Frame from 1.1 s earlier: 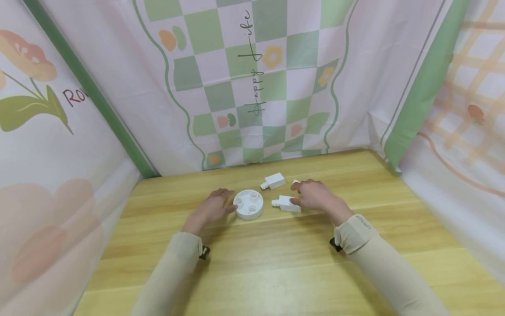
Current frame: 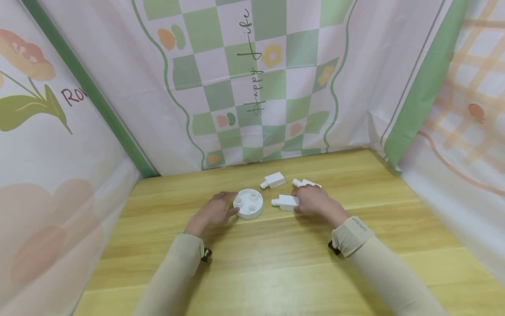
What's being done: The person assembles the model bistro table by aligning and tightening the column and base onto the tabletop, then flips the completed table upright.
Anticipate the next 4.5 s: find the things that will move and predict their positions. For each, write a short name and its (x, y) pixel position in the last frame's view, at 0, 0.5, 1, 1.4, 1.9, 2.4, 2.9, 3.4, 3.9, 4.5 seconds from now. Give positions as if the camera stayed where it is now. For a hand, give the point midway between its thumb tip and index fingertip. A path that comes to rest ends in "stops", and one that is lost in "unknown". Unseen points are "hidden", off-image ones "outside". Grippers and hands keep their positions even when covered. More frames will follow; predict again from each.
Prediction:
white square leg with threaded tip: (287, 202) (287, 201) (283, 197) (284, 194) (284, 191) (279, 190) (269, 193) (263, 195) (258, 200) (254, 201)
right hand: (306, 205) (307, 204) (300, 197) (299, 193) (296, 188) (290, 186) (282, 189) (274, 192) (269, 196) (263, 196)

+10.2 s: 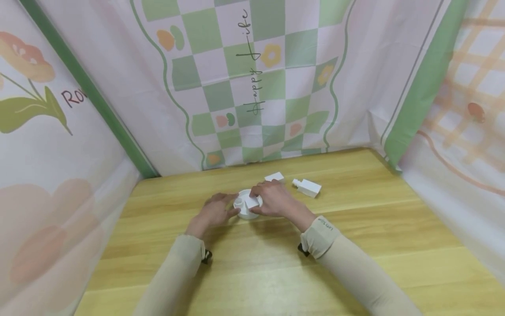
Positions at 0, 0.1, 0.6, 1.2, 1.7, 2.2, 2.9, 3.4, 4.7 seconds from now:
white square leg with threaded tip: (252, 205) (252, 205) (251, 206) (250, 206) (248, 204) (244, 203) (242, 203) (242, 202) (241, 199)
right hand: (262, 205) (262, 204) (261, 203) (268, 201) (275, 197) (277, 195) (277, 195) (279, 195) (295, 189)

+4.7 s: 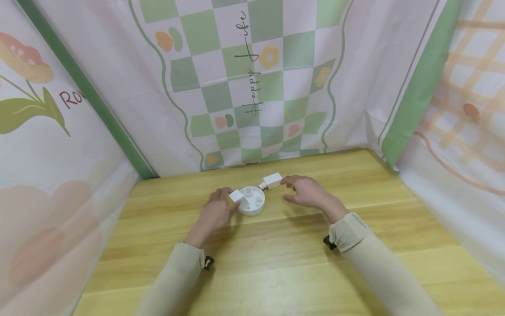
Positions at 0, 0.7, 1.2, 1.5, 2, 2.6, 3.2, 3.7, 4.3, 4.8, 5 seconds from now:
white square leg with threaded tip: (307, 187) (307, 187) (307, 187) (305, 187) (305, 188) (303, 185) (301, 182) (299, 180) (295, 179) (290, 180) (288, 180)
right hand: (293, 190) (306, 183) (315, 184) (320, 187) (322, 191) (320, 186) (317, 179) (315, 176) (310, 174) (304, 174) (302, 175)

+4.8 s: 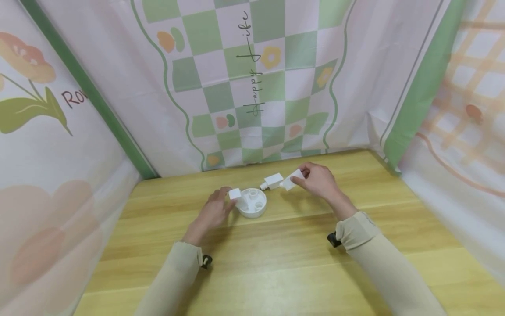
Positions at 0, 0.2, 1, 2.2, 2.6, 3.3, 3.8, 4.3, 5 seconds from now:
white square leg with threaded tip: (292, 180) (290, 180) (280, 184) (265, 194) (262, 195) (259, 194) (259, 195) (260, 198) (258, 201)
right hand: (306, 174) (303, 175) (292, 179) (276, 190) (271, 189) (271, 191) (269, 191) (270, 196) (267, 198)

